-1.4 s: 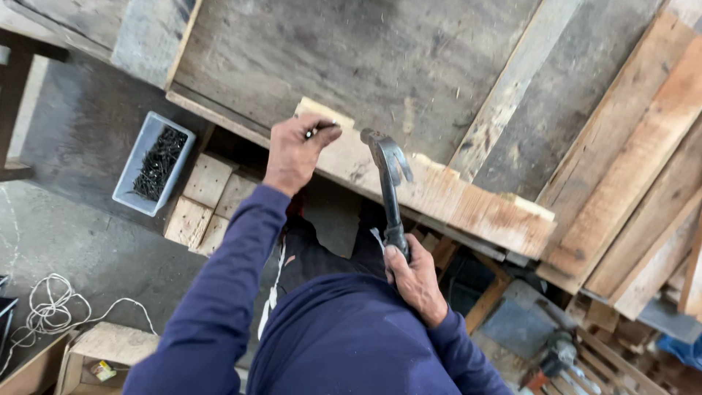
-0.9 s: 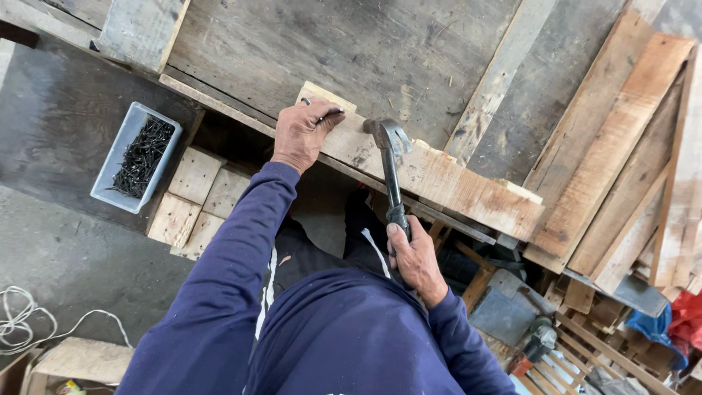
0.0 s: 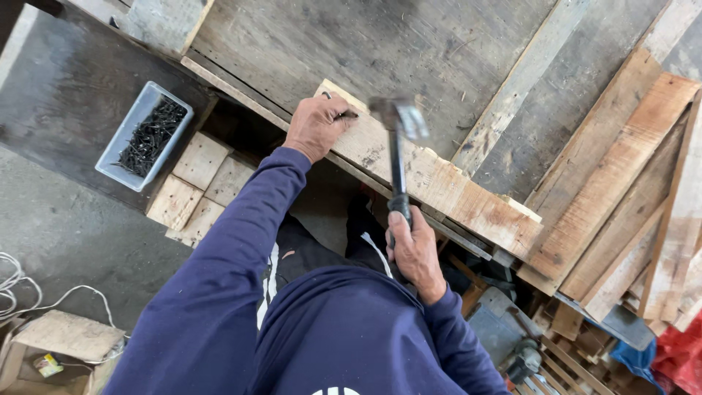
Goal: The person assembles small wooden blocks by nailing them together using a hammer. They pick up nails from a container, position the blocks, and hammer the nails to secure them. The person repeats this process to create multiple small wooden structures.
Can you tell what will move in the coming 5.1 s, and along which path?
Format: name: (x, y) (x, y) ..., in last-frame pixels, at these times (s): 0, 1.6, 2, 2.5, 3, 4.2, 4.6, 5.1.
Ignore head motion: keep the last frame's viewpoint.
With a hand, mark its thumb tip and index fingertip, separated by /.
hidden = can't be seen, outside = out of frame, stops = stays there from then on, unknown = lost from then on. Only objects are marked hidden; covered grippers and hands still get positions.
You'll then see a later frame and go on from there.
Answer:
claw hammer: (397, 170) (397, 171) (636, 323) (590, 242) (391, 183) (381, 181) (383, 176) (383, 174)
plank with three nailed blocks: (423, 179) (415, 178) (413, 169) (418, 165) (429, 171) (424, 167) (422, 164) (422, 160)
handful of dark nails: (342, 115) hidden hidden hidden (269, 100) (311, 130) hidden hidden
left hand: (354, 121)/(351, 112) (300, 52)/(291, 61) (299, 58)/(282, 61) (293, 53)/(292, 62) (260, 69)/(270, 64) (334, 135)/(325, 99) (306, 141)/(320, 64) (306, 137)/(327, 65)
right hand: (393, 217)/(390, 223) (391, 218)/(391, 217) (492, 258)/(491, 223) (431, 223)/(428, 201) (385, 224)/(385, 231) (379, 230)/(380, 236) (382, 223)/(382, 226) (380, 216)/(382, 217)

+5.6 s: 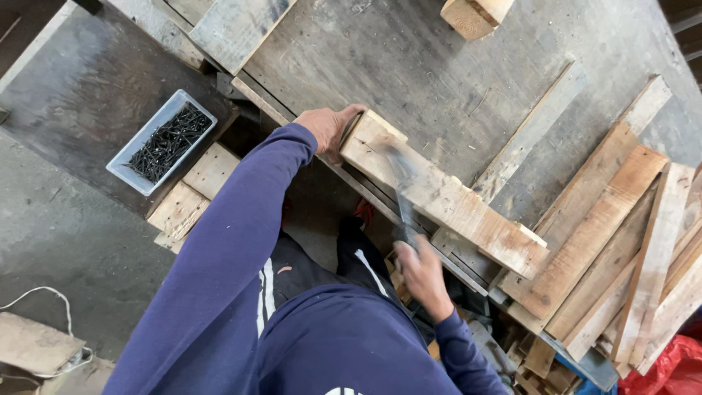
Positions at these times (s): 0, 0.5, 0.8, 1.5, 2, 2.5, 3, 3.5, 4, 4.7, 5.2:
claw hammer: (404, 205) (511, 260) (393, 201) (559, 171) (554, 177) stops
plank with three nailed blocks: (441, 197) (440, 195) (440, 195) (396, 196) (418, 101) (446, 88) outside outside outside outside hidden
handful of dark nails: hidden hidden hidden hidden hidden outside outside outside (454, 74) (352, 253) hidden
left hand: (335, 164)/(363, 103) (333, 166)/(361, 105) (333, 162)/(359, 102) (405, 170)/(393, 182) (566, 96)/(543, 99) outside outside outside (456, 46)/(467, 54) (335, 233)/(348, 240) (258, 276)/(268, 282)
right hand: (423, 250)/(420, 250) (441, 257)/(440, 242) (391, 239)/(388, 244) (556, 203)/(572, 195) (487, 214)/(534, 179) (515, 107)/(526, 87) outside outside (501, 85)/(486, 67) (357, 255)/(349, 238) (265, 291)/(260, 278)

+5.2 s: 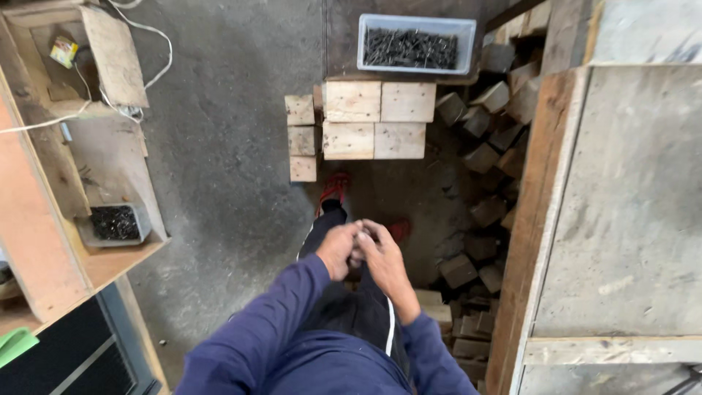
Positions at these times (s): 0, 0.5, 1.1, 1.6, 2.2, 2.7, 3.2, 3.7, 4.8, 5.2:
pale yellow wooden block: (299, 110) (299, 110) (304, 114) (282, 150) (540, 232) (622, 234) (633, 235) stops
greyish wooden block: (302, 140) (302, 140) (305, 142) (291, 184) (527, 292) (608, 283) (613, 285) stops
pinkish wooden block: (303, 169) (303, 169) (306, 171) (300, 216) (515, 344) (581, 324) (596, 330) stops
row of three pale and orange wooden blocks: hidden hidden hidden hidden hidden (305, 151) (305, 151) (305, 151) (304, 144) (285, 164)
left hand: (364, 218)/(369, 232) (312, 162)/(316, 171) (307, 109)/(305, 94) (270, 148)/(274, 134) (536, 225)/(536, 211) (624, 234)/(596, 209) (489, 259)/(480, 256) (293, 132)/(282, 115) (307, 112)/(307, 106) (270, 133)/(270, 119)
right hand: (361, 236)/(362, 221) (318, 179)/(321, 173) (320, 153)/(319, 153) (313, 212)/(316, 208) (513, 360)/(513, 351) (611, 346)/(592, 328) (507, 321)/(507, 308) (317, 165)/(317, 165) (337, 157)/(337, 156) (314, 181)/(316, 178)

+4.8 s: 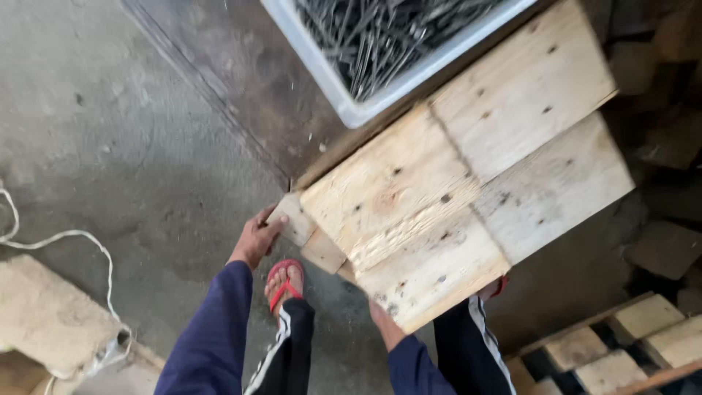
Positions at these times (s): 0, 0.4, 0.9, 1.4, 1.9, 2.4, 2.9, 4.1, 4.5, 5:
row of three pale and orange wooden blocks: (321, 250) (318, 308) outside hidden hidden hidden hidden hidden hidden hidden
left hand: (292, 210)/(288, 195) (260, 296)/(249, 264) outside unknown
right hand: (382, 245)/(378, 234) (377, 315)/(375, 295) outside unknown

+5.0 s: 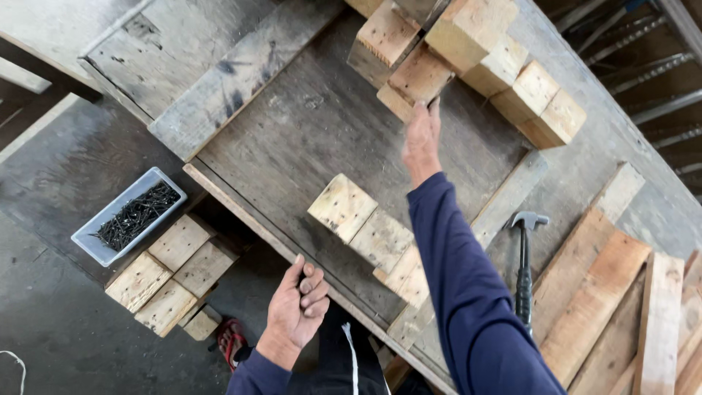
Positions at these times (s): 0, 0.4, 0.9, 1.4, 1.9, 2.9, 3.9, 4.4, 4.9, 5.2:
row of one brown and two yellowish wooden blocks: (197, 320) (197, 320) (197, 320) (197, 320) (204, 302) (235, 330) (453, 145) (452, 153) (452, 153) hidden
left hand: (297, 258)/(305, 274) (262, 283)/(269, 287) (181, 342)/(195, 350) (141, 306)/(135, 303) (153, 282)/(154, 273) (149, 306)/(146, 277) (472, 115)/(449, 78) (463, 140)/(453, 111) (362, 253)/(373, 208) (345, 254)/(380, 209)
right hand: (425, 73)/(440, 61) (244, 284)/(241, 267) (183, 334)/(188, 329) (170, 332)/(177, 337) (151, 306)/(160, 308) (287, 375)/(300, 351) (558, 139)/(541, 148) (561, 153)/(555, 154) (370, 294)/(412, 254) (379, 297)/(417, 245)

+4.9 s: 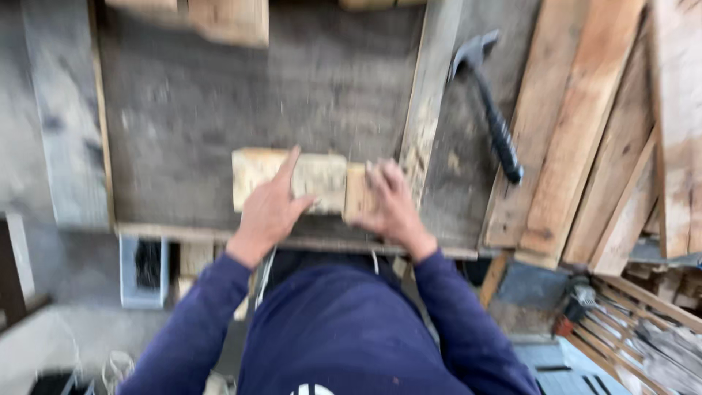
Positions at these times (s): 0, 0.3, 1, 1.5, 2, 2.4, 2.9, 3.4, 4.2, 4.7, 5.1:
pale yellow wooden block: (259, 178) (259, 178) (259, 178) (259, 178) (265, 178) (266, 174) (269, 173) (267, 220) stops
greyish wooden block: (321, 183) (325, 180) (323, 228) stops
pinkish wooden block: (365, 194) (363, 196) (361, 237) (363, 223) (375, 223) (369, 228) stops
left hand: (315, 199)/(296, 151) (311, 200)/(310, 140) (305, 227)/(313, 187) (283, 237)/(242, 196) (276, 205)/(260, 146) (273, 204)/(261, 146) (263, 197)/(256, 136) (267, 246)/(258, 184) (254, 216)/(218, 172) (265, 243)/(244, 196) (266, 250)/(240, 180)
right hand: (352, 223)/(367, 164) (361, 222)/(361, 159) (359, 256)/(361, 205) (362, 246)/(368, 196) (376, 247)/(395, 199) (354, 254)/(388, 219) (371, 241)/(375, 197) (366, 239)/(373, 196) (352, 259)/(387, 208) (367, 253)/(378, 201) (365, 253)/(378, 201)

